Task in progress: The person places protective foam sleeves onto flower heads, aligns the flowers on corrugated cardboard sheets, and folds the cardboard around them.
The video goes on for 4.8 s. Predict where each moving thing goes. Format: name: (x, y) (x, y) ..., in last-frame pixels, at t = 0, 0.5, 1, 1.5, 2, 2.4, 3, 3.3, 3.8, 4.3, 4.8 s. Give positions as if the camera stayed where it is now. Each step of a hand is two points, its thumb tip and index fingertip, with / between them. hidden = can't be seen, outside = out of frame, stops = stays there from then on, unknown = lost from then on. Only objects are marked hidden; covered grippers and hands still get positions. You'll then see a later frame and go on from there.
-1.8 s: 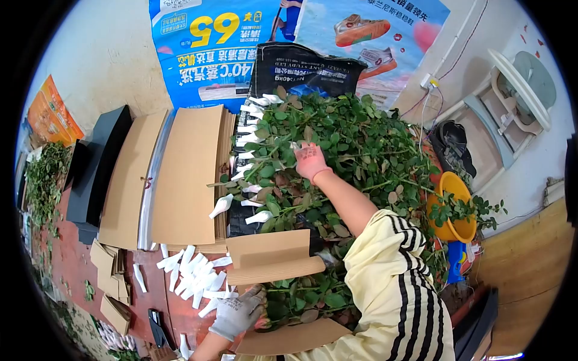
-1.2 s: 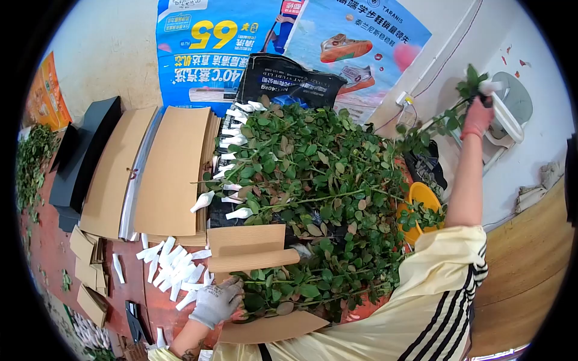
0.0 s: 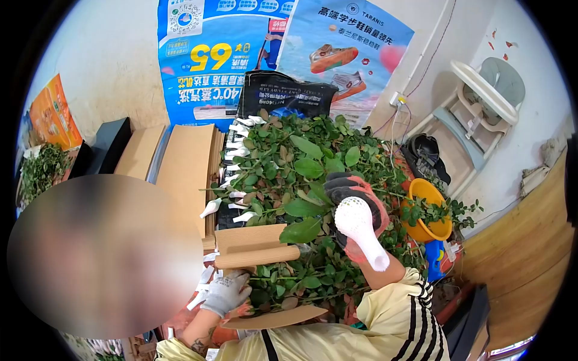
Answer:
pink rose with leafy stem: (323, 191) (323, 192) (280, 210) (281, 224) (276, 233) (274, 235) (416, 160) (518, 197) hidden outside hidden
white foam net sleeve: (360, 230) (358, 232) (300, 256) (233, 273) (215, 291) hidden hidden hidden hidden hidden hidden
left hand: (249, 289)/(246, 277) (250, 290)/(246, 275) (261, 300)/(248, 258) (211, 328)/(226, 304) (231, 281)/(221, 259) (243, 269)/(243, 247) (197, 289)/(190, 263) (231, 300)/(239, 287) (238, 275)/(244, 265) (237, 277)/(242, 266) (217, 237)/(219, 224)
right hand: (327, 215)/(338, 193) (331, 218)/(334, 195) (291, 244)/(290, 222) (285, 260)/(277, 241) (283, 255)/(268, 240) (276, 256)/(263, 240) (439, 158)/(444, 146) (547, 226)/(540, 215) unknown

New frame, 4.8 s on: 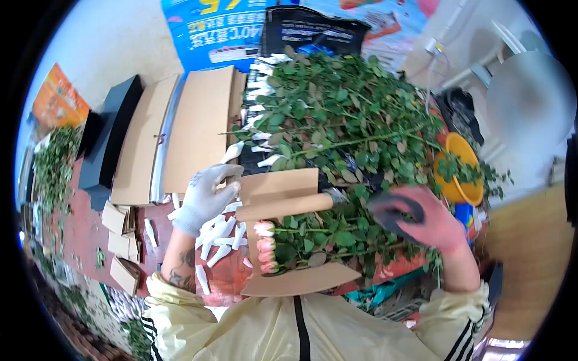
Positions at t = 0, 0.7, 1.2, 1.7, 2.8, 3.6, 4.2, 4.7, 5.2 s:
leafy rose with white foam sleeve: (280, 141) (265, 116) outside (332, 165) stops
leafy rose with white foam sleeve: hidden hidden (319, 96) (328, 102) (317, 135) (304, 127) stops
leafy rose with white foam sleeve: hidden hidden hidden hidden (310, 64) (310, 67) (312, 57) (297, 91) (296, 110)
left hand: (237, 186)/(239, 171) (233, 133)/(229, 125) (214, 151)/(203, 140) stops
right hand: (391, 226)/(384, 201) (255, 115)/(249, 111) outside (318, 106)/(317, 105) (314, 135)/(312, 134) (307, 73)/(309, 68) (314, 66)/(311, 65) (290, 96)/(290, 92) (300, 116)/(300, 115)

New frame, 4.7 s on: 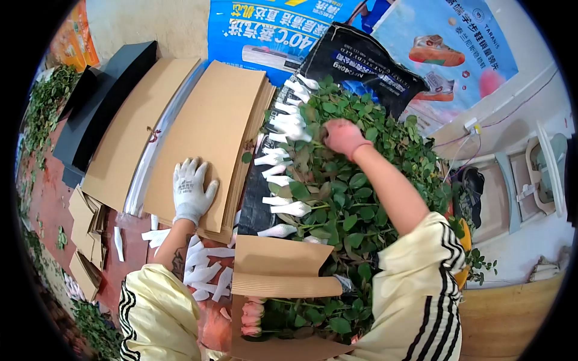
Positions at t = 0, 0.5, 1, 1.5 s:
leafy rose with white foam sleeve: (337, 206) (337, 206) (327, 214) (328, 203)
leafy rose with white foam sleeve: (336, 140) (328, 163) (318, 161) hidden
pair of leafy roses with white foam sleeves: hidden (330, 173) (325, 156) (398, 110)
left hand: (214, 182)/(205, 164) (256, 185)/(253, 149) (287, 214)/(295, 204) (301, 216)/(294, 199)
right hand: (326, 143)/(326, 137) (330, 173)/(329, 169) (316, 154)/(316, 150) (400, 116)/(402, 101)

